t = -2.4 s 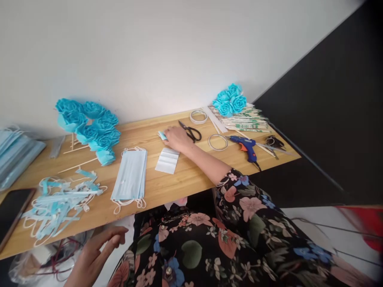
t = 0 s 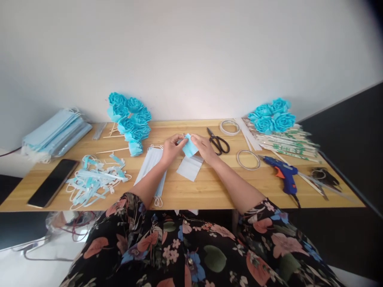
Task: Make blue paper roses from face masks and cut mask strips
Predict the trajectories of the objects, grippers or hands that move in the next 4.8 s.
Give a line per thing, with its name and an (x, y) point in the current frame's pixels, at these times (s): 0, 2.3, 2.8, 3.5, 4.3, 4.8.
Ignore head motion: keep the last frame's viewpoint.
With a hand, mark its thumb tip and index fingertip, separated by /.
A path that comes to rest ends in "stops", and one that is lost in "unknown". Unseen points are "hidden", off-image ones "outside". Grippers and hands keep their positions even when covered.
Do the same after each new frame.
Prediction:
small blue mask square: (190, 147) (187, 139) (185, 137) (195, 131) (185, 142) (186, 142)
small white mask piece: (197, 159) (197, 159) (197, 159) (190, 144) (186, 132) (187, 135)
left hand: (188, 138)/(185, 141) (186, 137)/(185, 128) (189, 139)/(184, 125) (190, 141)/(185, 145) (183, 133)/(181, 143) (186, 137)/(182, 143)

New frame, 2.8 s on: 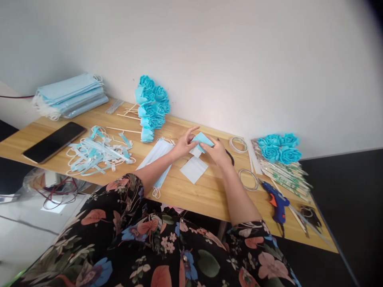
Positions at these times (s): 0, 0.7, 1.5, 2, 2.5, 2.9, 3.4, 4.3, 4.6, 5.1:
small blue mask square: (202, 140) (213, 136) (202, 143) (202, 144) (209, 144) (200, 153) (199, 160) stops
large white mask square: (194, 169) (194, 169) (194, 169) (194, 169) (194, 169) (194, 169) (195, 179) (198, 176) (207, 150) (198, 153)
small white mask piece: (196, 151) (201, 147) (201, 135) (200, 138) (207, 151) hidden hidden hidden hidden hidden
left hand: (203, 142)/(200, 127) (203, 144)/(196, 146) (199, 135)/(193, 143) (201, 139)/(193, 144) (196, 129)/(193, 138) (197, 141)/(194, 144) (196, 160)/(200, 157) (196, 174)/(192, 173) (177, 159)/(179, 158) (162, 180)/(165, 176)
right hand: (200, 143)/(200, 136) (216, 137)/(214, 140) (202, 143)/(201, 143) (202, 143)/(203, 136) (211, 138)/(210, 145) (206, 147)/(205, 148) (203, 177)/(206, 177) (208, 175)/(207, 165) (216, 150)/(215, 143) (197, 156)/(193, 155)

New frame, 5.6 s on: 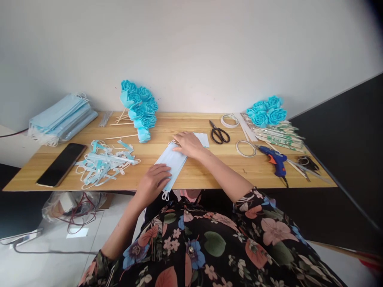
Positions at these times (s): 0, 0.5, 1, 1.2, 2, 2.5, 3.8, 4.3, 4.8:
small stack of face masks: (171, 165) (164, 169) (175, 125) (176, 131) (189, 126) (189, 126) (187, 128) (188, 131) (187, 132)
left hand: (169, 178)/(173, 177) (164, 158)/(163, 144) (177, 124)/(172, 122) (180, 128)/(174, 127) (164, 160)/(163, 159) (157, 165)/(156, 169) (107, 158)/(102, 152) (176, 133)/(177, 127) (179, 125)/(184, 126)
right hand: (174, 149)/(172, 140) (170, 150)/(170, 148) (188, 118)/(182, 113) (180, 130)/(182, 132) (194, 124)/(193, 127) (196, 124)/(195, 128) (193, 126)/(193, 128) (192, 126)/(192, 134) (189, 128)/(187, 134)

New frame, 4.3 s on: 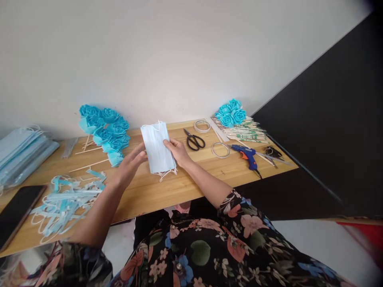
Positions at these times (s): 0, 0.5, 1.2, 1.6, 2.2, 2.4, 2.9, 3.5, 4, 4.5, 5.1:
small stack of face masks: (158, 147) (157, 148) (151, 155) (154, 153) (154, 158) (155, 158) (154, 159) (136, 157) (146, 163) (159, 169) (133, 175)
pale blue face mask: hidden hidden hidden hidden hidden hidden hidden (164, 145) (183, 138) (181, 140) (175, 148)
left hand: (146, 152)/(150, 144) (148, 143)/(157, 142) (142, 145)/(141, 144) (139, 141)/(146, 143) (145, 146)/(146, 149) (140, 141)/(146, 145) (151, 152)/(149, 150) (138, 146)/(137, 144) (143, 149)/(143, 149) (156, 165)/(156, 150) (157, 158)/(154, 148)
right hand: (163, 141)/(166, 147) (160, 144)/(161, 149) (157, 148)/(166, 155) (160, 145)/(170, 153) (157, 151)/(161, 149) (158, 150)/(160, 148) (160, 146)/(164, 149) (172, 133)/(174, 138) (191, 122)/(188, 128) (186, 124)/(182, 132) (177, 130)/(174, 136)

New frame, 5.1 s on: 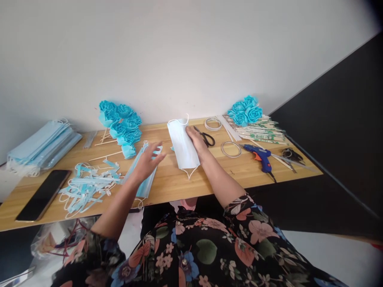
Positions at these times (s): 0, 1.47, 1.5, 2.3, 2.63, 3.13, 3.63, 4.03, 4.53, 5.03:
pale blue face mask: (183, 144) (175, 146) (174, 145) (181, 145) (185, 142) (171, 139) (168, 136) (165, 135) (179, 142) (182, 136)
left hand: (166, 153)/(164, 143) (176, 139)/(175, 142) (174, 138)/(173, 140) (184, 147)/(179, 148) (185, 150)/(182, 151) (168, 134)/(168, 135) unknown
right hand: (186, 126)/(184, 133) (198, 105)/(189, 109) (198, 106)/(188, 110) (186, 128)/(185, 130) (190, 124)/(189, 128) (180, 132)/(180, 140) (177, 136)/(181, 143) (172, 147)/(178, 149) (182, 131)/(182, 133) (193, 123)/(192, 126)

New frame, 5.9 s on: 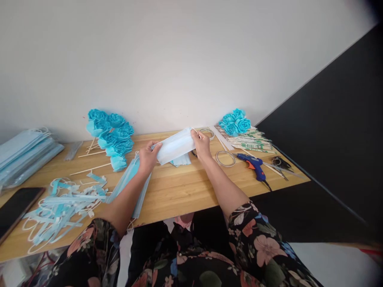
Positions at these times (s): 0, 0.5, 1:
pale blue face mask: (175, 146) (177, 152) (172, 169)
left hand: (161, 143)/(161, 145) (171, 152)/(172, 154) (179, 160)/(178, 161)
right hand: (192, 129)/(195, 139) (189, 131)/(191, 136) (182, 135)/(182, 142)

